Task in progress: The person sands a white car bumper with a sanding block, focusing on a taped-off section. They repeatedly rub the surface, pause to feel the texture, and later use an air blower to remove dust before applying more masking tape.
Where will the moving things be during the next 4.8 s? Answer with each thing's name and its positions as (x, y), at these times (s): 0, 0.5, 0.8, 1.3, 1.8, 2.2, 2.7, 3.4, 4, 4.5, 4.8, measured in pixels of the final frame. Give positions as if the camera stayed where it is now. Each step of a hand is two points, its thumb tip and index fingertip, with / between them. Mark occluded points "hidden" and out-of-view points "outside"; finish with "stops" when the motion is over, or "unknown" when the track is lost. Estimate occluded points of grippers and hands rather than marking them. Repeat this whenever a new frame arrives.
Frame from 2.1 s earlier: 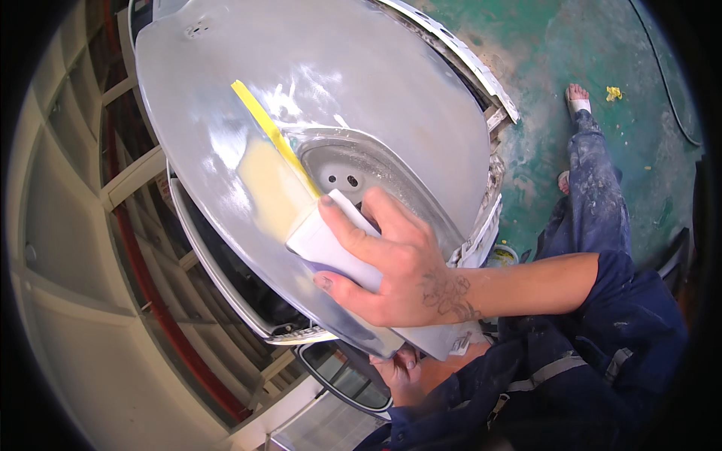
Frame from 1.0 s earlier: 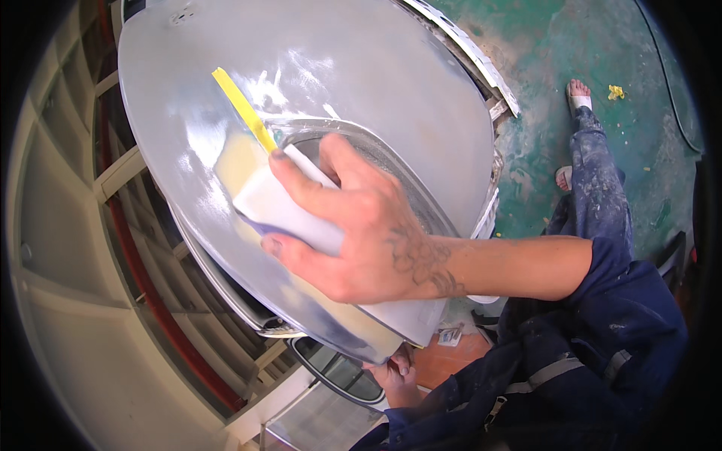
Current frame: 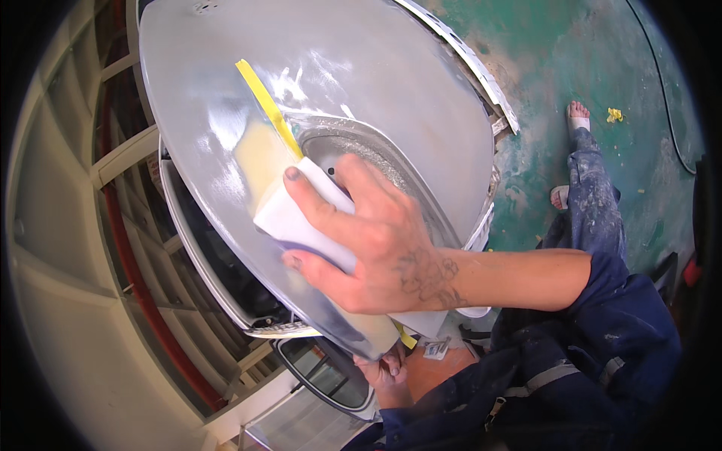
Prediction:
white sanding block with purple sandpaper: (342, 239) (322, 197) (321, 197) (324, 220) (373, 295) (386, 297) (376, 241) (381, 230) (371, 225) (380, 306) (347, 234)
gray primed car trunk lid: (310, 141) (311, 138) (311, 133) (318, 139) (313, 151) (307, 162) (306, 173) (305, 176) (297, 177) (310, 155) (311, 147)
left hand: (354, 356)/(378, 347) (356, 358)/(383, 344) (352, 359)/(385, 349) (367, 349)/(380, 336) (367, 349)/(381, 338) (361, 340)/(377, 334) (359, 334)/(379, 327) (359, 330)/(380, 320) (358, 332)/(379, 322) (357, 338)/(377, 327) (356, 343)/(375, 330)
right hand: (303, 248)/(293, 171) (268, 188)/(267, 108) (262, 192)/(259, 113) (279, 215)/(271, 139) (350, 300)/(340, 239) (337, 274)/(334, 208) (311, 216)/(321, 150) (309, 190)/(327, 121) (298, 195)/(298, 126) (352, 308)/(336, 265) (306, 241)/(284, 177)

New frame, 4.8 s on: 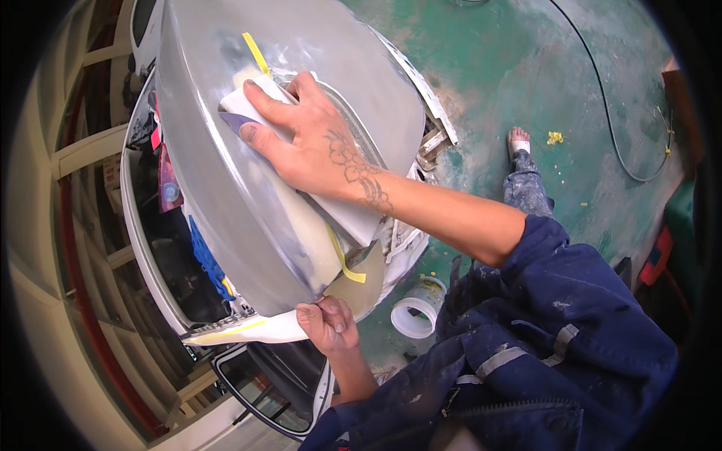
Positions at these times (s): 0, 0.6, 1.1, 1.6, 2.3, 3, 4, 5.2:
white sanding block with purple sandpaper: (300, 160) (330, 223) (311, 195) (340, 237) (353, 235) (351, 223) (293, 150) (309, 180)
gray primed car trunk lid: (276, 118) (272, 123) (276, 123) (268, 124) (265, 126) (261, 129) (264, 130) (261, 143)
left hand: (297, 312)/(317, 298) (295, 320)/(318, 306) (294, 316)/(310, 300) (295, 321)/(313, 311) (286, 327)/(309, 315) (282, 331)/(310, 324) (283, 330)/(310, 328) (296, 332)/(310, 323)
right hand: (267, 162)/(262, 108) (297, 213)/(296, 159) (273, 150)/(284, 115) (304, 226)/(305, 175) (309, 230)/(309, 184) (312, 217)/(313, 170) (253, 151)/(262, 93) (279, 197)/(275, 156)

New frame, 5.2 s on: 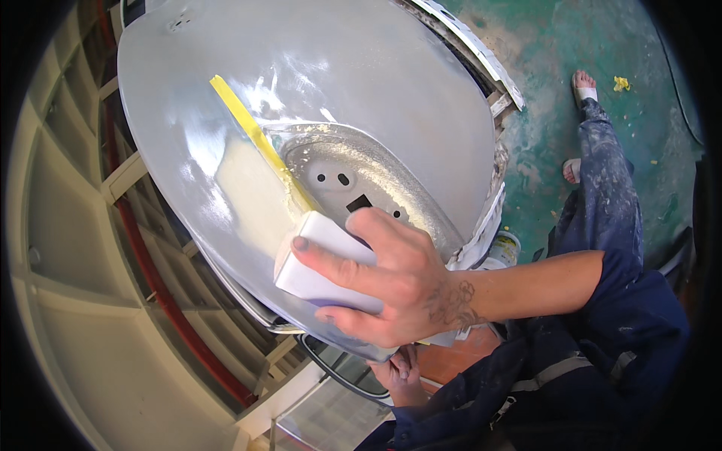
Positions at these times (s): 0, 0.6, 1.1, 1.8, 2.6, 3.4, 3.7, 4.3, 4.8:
white sanding block with purple sandpaper: (355, 277) (321, 215) (353, 257) (328, 251) (309, 214) (379, 289) (339, 260) (375, 295) (358, 260)
left hand: (369, 348)/(381, 341) (379, 350)/(388, 349) (369, 350)/(389, 354) (380, 351)/(390, 345) (369, 350)/(388, 344) (366, 350)/(381, 340) (363, 353)/(386, 342) (382, 345)/(398, 344) (380, 348)/(393, 329)
right hand: (324, 305)/(306, 257) (279, 235)/(258, 157) (330, 288)/(302, 217) (305, 292)/(268, 229) (272, 224)/(255, 148) (341, 302)/(321, 241) (324, 301)/(293, 250) (352, 304)/(331, 249) (306, 235)/(292, 168)

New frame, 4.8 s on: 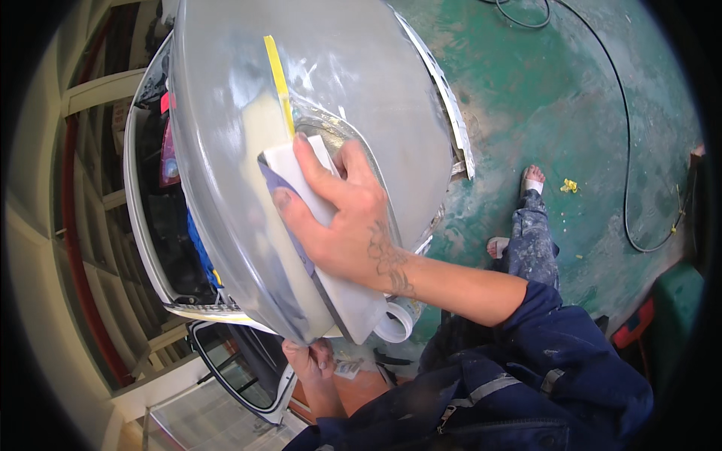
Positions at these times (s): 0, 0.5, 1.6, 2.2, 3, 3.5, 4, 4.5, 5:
white sanding block with purple sandpaper: (322, 235) (317, 202) (326, 221) (339, 304) (337, 140) (469, 247) (406, 247) (443, 243) (458, 226)
gray primed car trunk lid: (299, 141) (303, 135) (298, 142) (296, 147) (299, 141) (299, 141) (299, 141) (300, 134) (298, 124)
left hand: (294, 342)/(309, 327) (296, 338)/(305, 324) (296, 333)/(309, 328) (291, 343)/(305, 332) (288, 366)/(302, 358) (297, 181)/(288, 114) (331, 314)/(305, 260) (275, 228)/(259, 147) (254, 185)/(246, 109)
right hand: (286, 198)/(299, 139) (280, 158)/(298, 99) (286, 187)/(301, 127) (308, 293)/(315, 238) (331, 33)/(318, 41) (470, 207)/(447, 181) (395, 279)/(395, 220) (443, 266)/(441, 220) (459, 250)/(453, 199)

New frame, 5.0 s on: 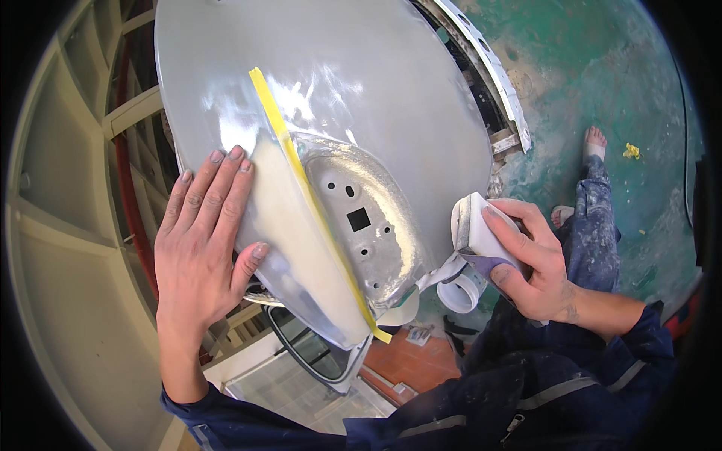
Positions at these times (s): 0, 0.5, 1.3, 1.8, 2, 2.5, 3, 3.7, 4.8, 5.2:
white sanding block with purple sandpaper: (492, 246) (453, 242) (327, 272) (306, 215) (327, 271) (312, 210) (321, 249) (324, 271) (351, 293) (349, 294)
gray primed car trunk lid: (307, 158) (306, 164) (327, 161) (332, 155) (337, 160) (328, 150) (329, 155) (325, 155) (321, 158) (316, 157)
left hand: (271, 240)/(245, 166) (359, 289)/(327, 231) (369, 347)/(376, 328) (376, 337)/(377, 328) (381, 337)/(378, 329) (377, 329)/(375, 326) (375, 327)/(370, 330) (370, 331)/(366, 334) (377, 326)/(362, 325) (379, 327)/(358, 328)
right hand: (493, 270)/(485, 217) (453, 271)/(445, 198) (315, 285)/(308, 233) (279, 213)/(273, 152) (316, 279)/(309, 231) (268, 183)/(271, 125) (271, 220)/(286, 159) (290, 254)/(292, 202) (316, 277)/(315, 231) (310, 290)/(306, 239)

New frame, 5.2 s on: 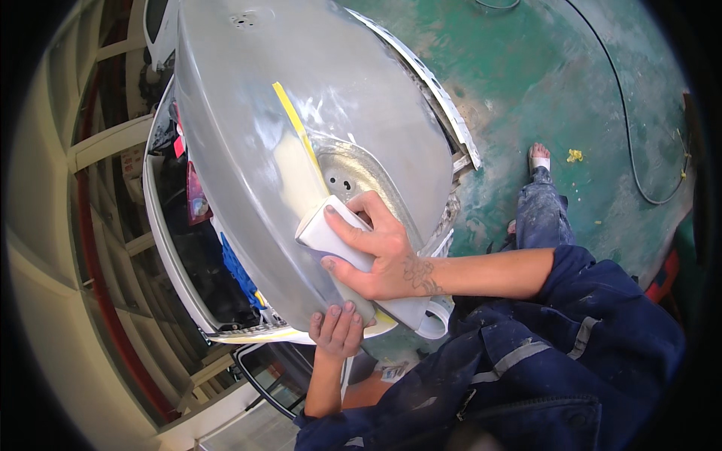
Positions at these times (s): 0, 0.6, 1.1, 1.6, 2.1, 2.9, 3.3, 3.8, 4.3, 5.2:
white sanding block with purple sandpaper: (359, 257) (349, 248) (355, 255) (339, 230) (335, 230) (346, 234) (343, 224) (357, 260) (422, 129) (415, 134)
gray primed car trunk lid: (310, 167) (306, 168) (303, 165) (306, 161) (312, 163) (319, 178) (315, 174) (312, 174) (307, 185) (297, 205)
left hand: (372, 319)/(356, 316) (369, 321)/(349, 318) (367, 320)/(346, 321) (366, 319)/(341, 320) (362, 316)/(329, 321) (370, 333)/(323, 319) (373, 324)/(328, 313) (370, 333)/(326, 311) (377, 307)/(344, 273) (398, 319)/(365, 295)
right hand: (324, 257)/(321, 212) (317, 241)/(318, 194) (330, 266)/(321, 223) (300, 220)/(304, 173) (298, 194)/(309, 146) (309, 191)/(320, 150) (306, 183)/(315, 142) (323, 229)/(329, 184) (385, 58)/(362, 78) (415, 156)/(370, 129)

